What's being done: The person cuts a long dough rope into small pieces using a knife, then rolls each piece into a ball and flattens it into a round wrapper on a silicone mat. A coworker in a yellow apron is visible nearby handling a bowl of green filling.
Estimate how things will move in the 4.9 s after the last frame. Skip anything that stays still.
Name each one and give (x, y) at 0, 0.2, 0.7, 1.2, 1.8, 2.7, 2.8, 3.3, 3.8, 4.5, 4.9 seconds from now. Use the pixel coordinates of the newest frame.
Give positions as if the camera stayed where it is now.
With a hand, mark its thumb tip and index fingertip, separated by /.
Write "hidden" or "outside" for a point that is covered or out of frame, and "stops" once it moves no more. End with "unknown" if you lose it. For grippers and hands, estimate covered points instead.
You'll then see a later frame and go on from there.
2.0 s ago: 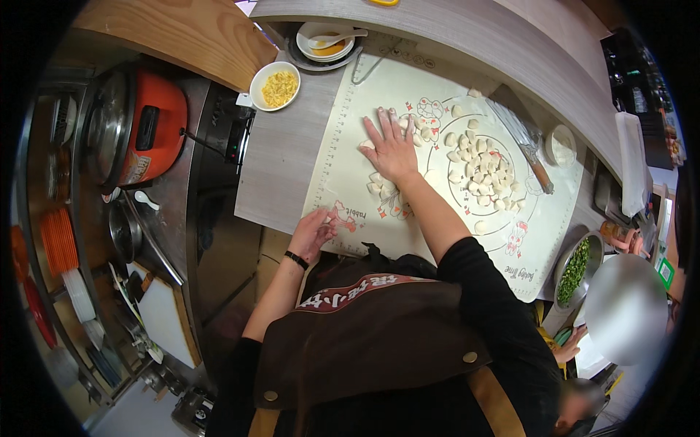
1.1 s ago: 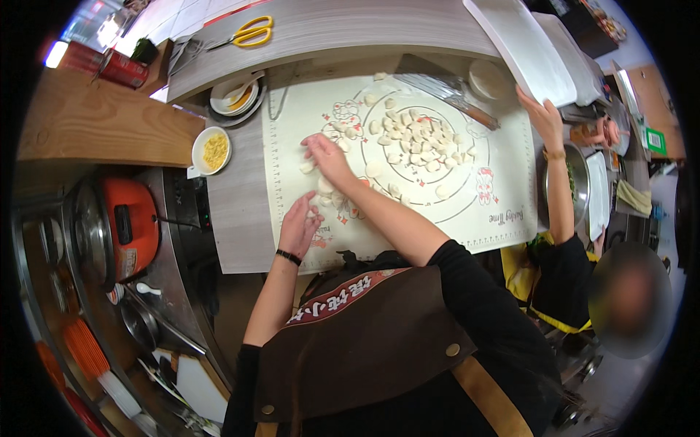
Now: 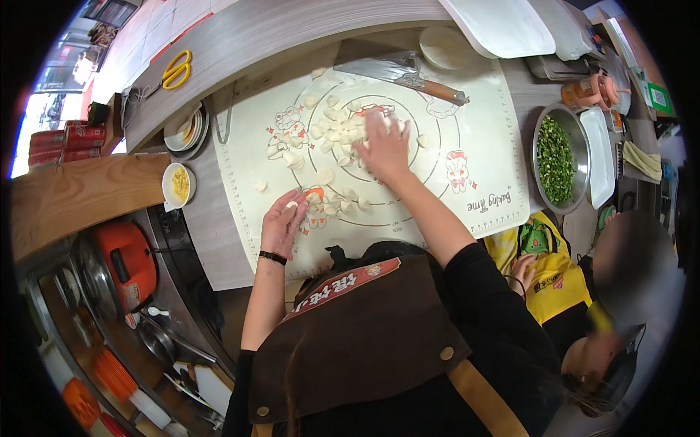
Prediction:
pile of small dough pieces: (350, 131) (327, 153) (335, 150) stops
left hand: (293, 205)/(294, 191) (285, 206)/(287, 197) (304, 215)/(310, 215) (324, 222)/(327, 223) (324, 225)/(328, 221) (346, 247)/(347, 246) (344, 247)/(345, 247) (328, 242)/(331, 241) (325, 230)/(329, 227) (321, 236)/(325, 240) (316, 248)/(321, 249)
right hand: (357, 142)/(365, 116) (359, 184)/(350, 161) (334, 192)/(325, 174) (348, 188)/(343, 177) (369, 168)/(356, 158) (354, 248)/(355, 244) (361, 227)/(364, 225) (369, 179)/(372, 178) (332, 230)/(329, 223) (327, 243)/(322, 240) (372, 210)/(370, 207)

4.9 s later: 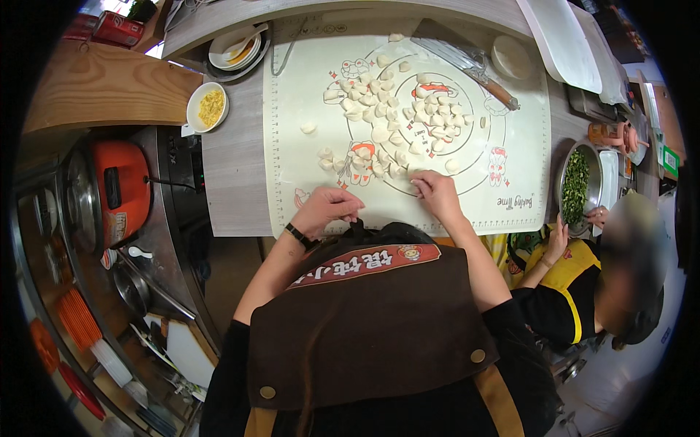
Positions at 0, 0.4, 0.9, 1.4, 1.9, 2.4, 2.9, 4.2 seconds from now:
left hand: (356, 204)/(359, 207) (319, 197)/(326, 192) (310, 199)/(315, 201) (300, 206)/(299, 208) (290, 206)/(288, 209) (291, 205)/(289, 207) (314, 185)/(320, 185) (335, 92)/(337, 81)
right hand: (415, 181)/(412, 178) (430, 170)/(431, 169) (394, 179)/(394, 176) (353, 164)/(357, 162) (342, 161)/(346, 161) (343, 163)/(349, 156) (332, 173)/(329, 163) (426, 177)/(425, 173)

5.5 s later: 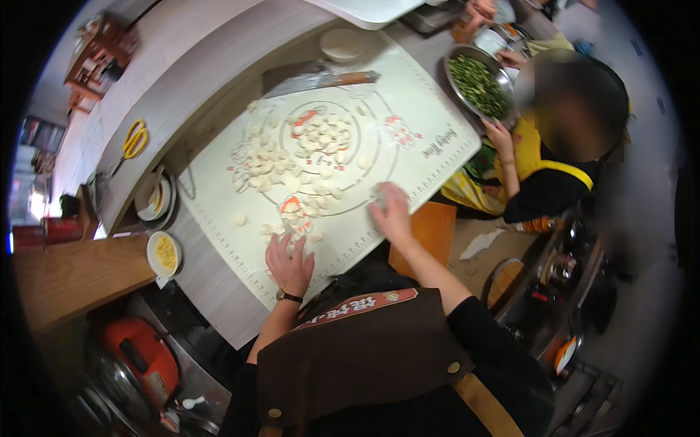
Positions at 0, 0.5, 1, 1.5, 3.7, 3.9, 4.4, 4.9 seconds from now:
pile of small dough pieces: (295, 162) (291, 155) (281, 152) (271, 138) (270, 145) stops
left hand: (312, 254)/(298, 236) (300, 195)/(274, 171) (306, 205)/(280, 184) (289, 181)/(271, 163) (279, 200)/(261, 183) (250, 176)/(229, 168) (242, 151)/(234, 142) (237, 178)/(235, 165)
right hand: (370, 206)/(380, 186) (309, 167)/(303, 143) (321, 219)/(305, 193) (307, 183)/(291, 159) (296, 108)/(282, 98) (257, 138)/(247, 129) (347, 57)/(341, 50) (263, 112)/(252, 112)

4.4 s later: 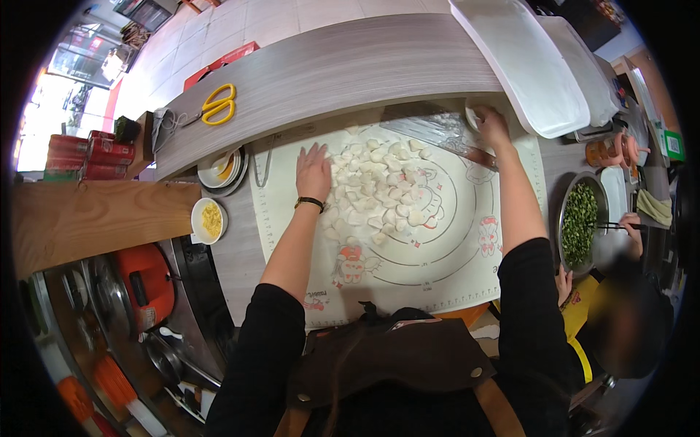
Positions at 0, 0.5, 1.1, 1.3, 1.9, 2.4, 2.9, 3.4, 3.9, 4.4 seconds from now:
pile of small dough pieces: (374, 188) (374, 188) (360, 198) (355, 189) (358, 184) (364, 174) (353, 178) (359, 177) stops
left hand: (330, 161)/(325, 146) (312, 185)/(316, 171) (344, 211)/(337, 184) (329, 222)/(310, 200) (320, 175)/(309, 155) (324, 210)/(320, 186) (331, 243)/(338, 217) (346, 250)/(345, 230) (373, 249)/(376, 229) (364, 257)/(367, 242)
right hand: (479, 116)/(475, 105) (369, 141)/(357, 134) (355, 163)/(355, 142) (357, 227)/(352, 197) (350, 226)/(344, 197) (339, 232)/(331, 201) (352, 253)/(342, 227) (407, 262)/(408, 239) (405, 253)/(405, 240) (390, 227)/(413, 200)

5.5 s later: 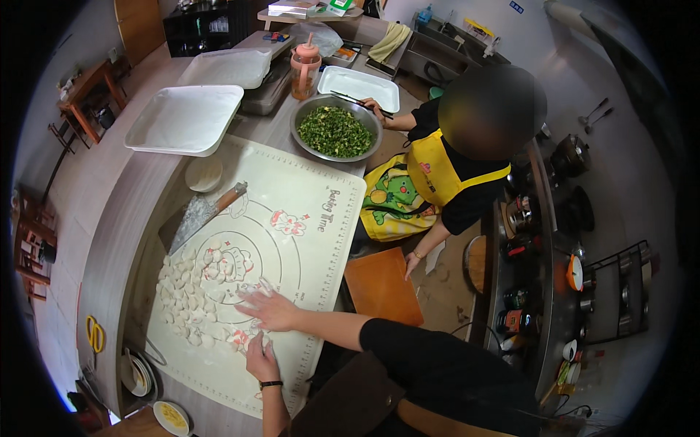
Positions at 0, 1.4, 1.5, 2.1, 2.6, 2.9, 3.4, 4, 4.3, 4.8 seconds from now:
left hand: (270, 344)/(260, 335) (277, 358)/(264, 354) (278, 359)/(265, 354) (278, 316)/(272, 313) (250, 351)/(239, 341) (254, 349)/(243, 341) (258, 358)/(247, 351) (276, 347)/(263, 337) (246, 349)/(232, 341) (264, 351)/(252, 346)
right hand: (258, 326)/(240, 305) (264, 314)/(245, 300) (261, 314)/(243, 298) (264, 286)/(251, 285) (252, 323)/(235, 304) (277, 290)/(265, 273) (280, 331)/(271, 326) (246, 318)/(236, 298) (258, 350)/(239, 328) (242, 332)/(228, 326)

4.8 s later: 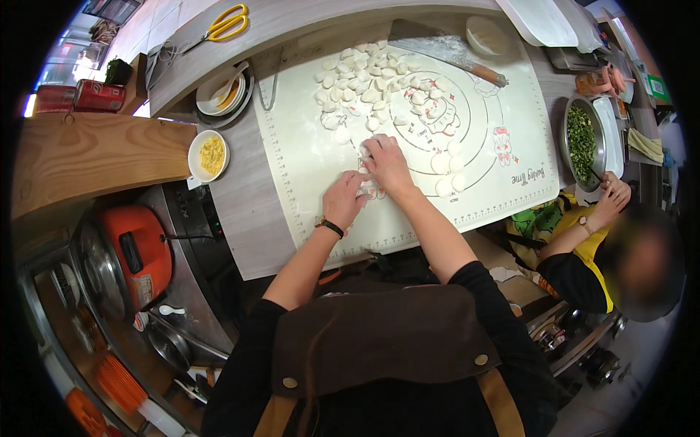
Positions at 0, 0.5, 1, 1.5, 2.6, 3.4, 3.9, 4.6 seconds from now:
left hand: (366, 192)/(363, 179) (371, 198)/(366, 187) (320, 206)/(309, 185) (351, 163)/(344, 148) (345, 190)/(339, 175) (355, 186)/(349, 182) (362, 172)/(361, 168) (361, 166)/(357, 164)
right hand: (370, 161)/(367, 144) (366, 161)/(371, 133) (324, 191)/(320, 159) (403, 147)/(401, 125) (396, 149)/(398, 124) (389, 162)/(398, 123) (400, 108)/(406, 82) (391, 38)/(385, 29)

